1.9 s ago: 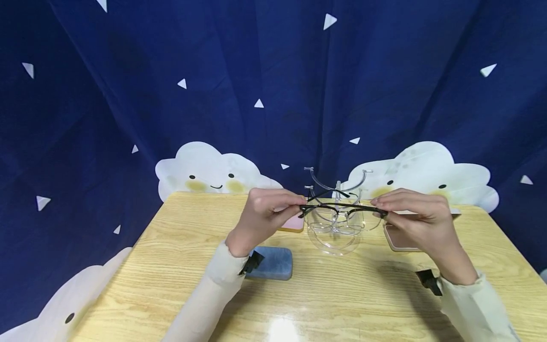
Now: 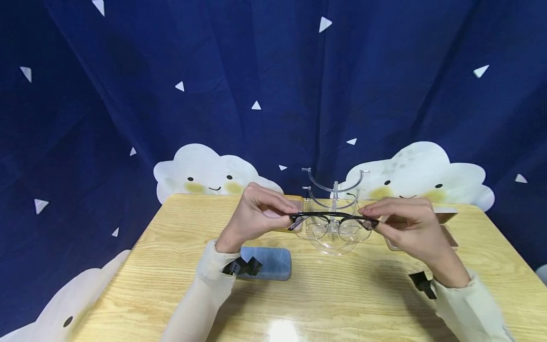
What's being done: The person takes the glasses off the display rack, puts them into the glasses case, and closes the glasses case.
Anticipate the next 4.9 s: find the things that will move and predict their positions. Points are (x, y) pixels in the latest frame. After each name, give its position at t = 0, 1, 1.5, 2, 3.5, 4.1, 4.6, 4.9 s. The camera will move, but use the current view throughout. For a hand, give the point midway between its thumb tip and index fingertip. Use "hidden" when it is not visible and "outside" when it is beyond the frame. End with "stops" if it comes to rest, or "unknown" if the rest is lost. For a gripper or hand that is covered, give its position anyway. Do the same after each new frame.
black-framed glasses: (333, 224) (337, 222) (358, 220) (387, 226) (421, 234) (422, 237) stops
white glasses case: (415, 234) (415, 234) (415, 234) (415, 234) (415, 234) (415, 234) (423, 231) (428, 233)
left hand: (297, 216) (304, 218) (323, 214) (353, 223) (390, 233) stops
right hand: (372, 221) (378, 218) (396, 217) (421, 220) (449, 230) (452, 233) (452, 239) (453, 240)

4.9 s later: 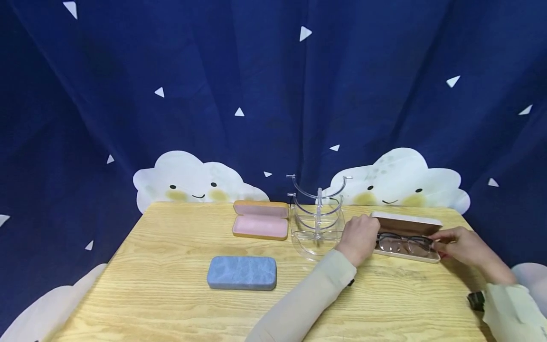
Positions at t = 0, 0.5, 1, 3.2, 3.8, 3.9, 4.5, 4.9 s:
white glasses case: (405, 237) (406, 237) (407, 236) (411, 249) stops
left hand: (373, 233) (374, 235) (377, 219) (383, 249) (387, 247) (381, 248) (343, 246) (312, 232)
right hand: (433, 242) (438, 241) (440, 224) unknown

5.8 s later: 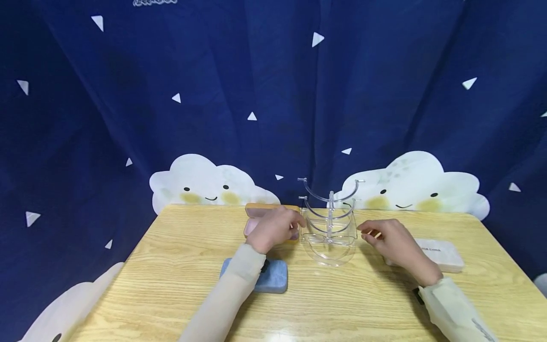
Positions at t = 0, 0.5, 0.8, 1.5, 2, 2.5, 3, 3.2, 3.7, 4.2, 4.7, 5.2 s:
thin silver-framed glasses: (329, 236) (329, 237) (328, 238) (329, 239) (329, 236) (332, 231) (334, 226) (335, 226) (338, 223) (345, 225) stops
left hand: (302, 227) (299, 230) (295, 232) (298, 231) (302, 229) (305, 222) (304, 218) (303, 218) (305, 217) (310, 224) (310, 216) (307, 211)
right hand: (363, 233) (359, 234) (358, 235) (360, 235) (361, 235) (364, 231) (367, 227) (369, 226) (376, 222) (383, 219) (389, 218) (389, 219)

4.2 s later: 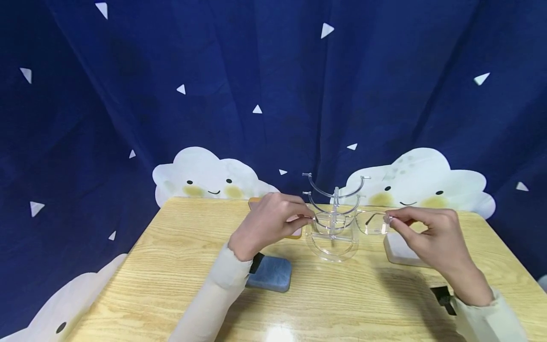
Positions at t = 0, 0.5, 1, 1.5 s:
left hand: (315, 220) (315, 212) (313, 207) (315, 204)

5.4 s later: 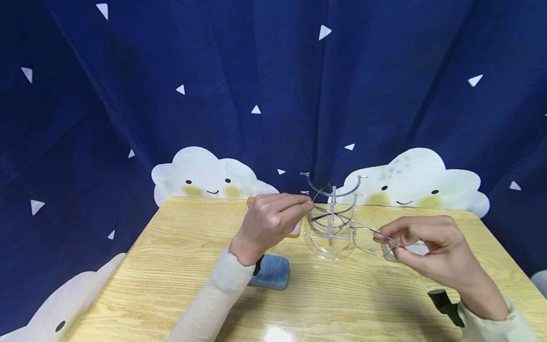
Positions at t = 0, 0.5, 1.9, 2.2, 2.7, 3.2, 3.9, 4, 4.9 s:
left hand: (313, 204) (313, 207) (313, 210) (313, 209) (317, 208) (311, 211) (313, 213) (313, 213) (309, 220)
right hand: (397, 249) (399, 249) (394, 237) (392, 236) (389, 235) (384, 235) (385, 235) (385, 235) (381, 229)

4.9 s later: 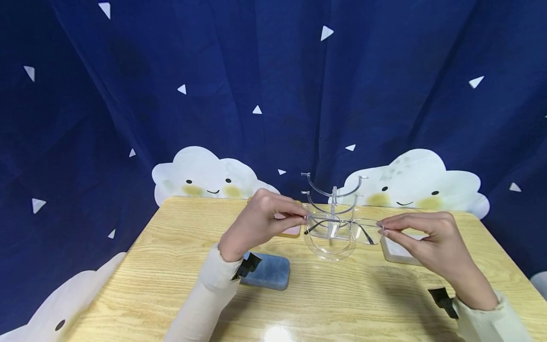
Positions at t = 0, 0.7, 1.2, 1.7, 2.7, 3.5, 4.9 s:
thin silver-framed glasses: (343, 227) (315, 226) (288, 222) (276, 217) (274, 221) (272, 223) (268, 223)
orange glasses case with pink lining: (280, 219) (280, 219) (280, 219) (280, 219) (280, 219) (270, 209) (265, 211)
left hand: (310, 220) (285, 217) (262, 214) (254, 211) (256, 216) (252, 220) (247, 200)
right hand: (382, 230) (354, 233) (323, 225) (305, 218) (304, 221) (299, 225) (295, 206)

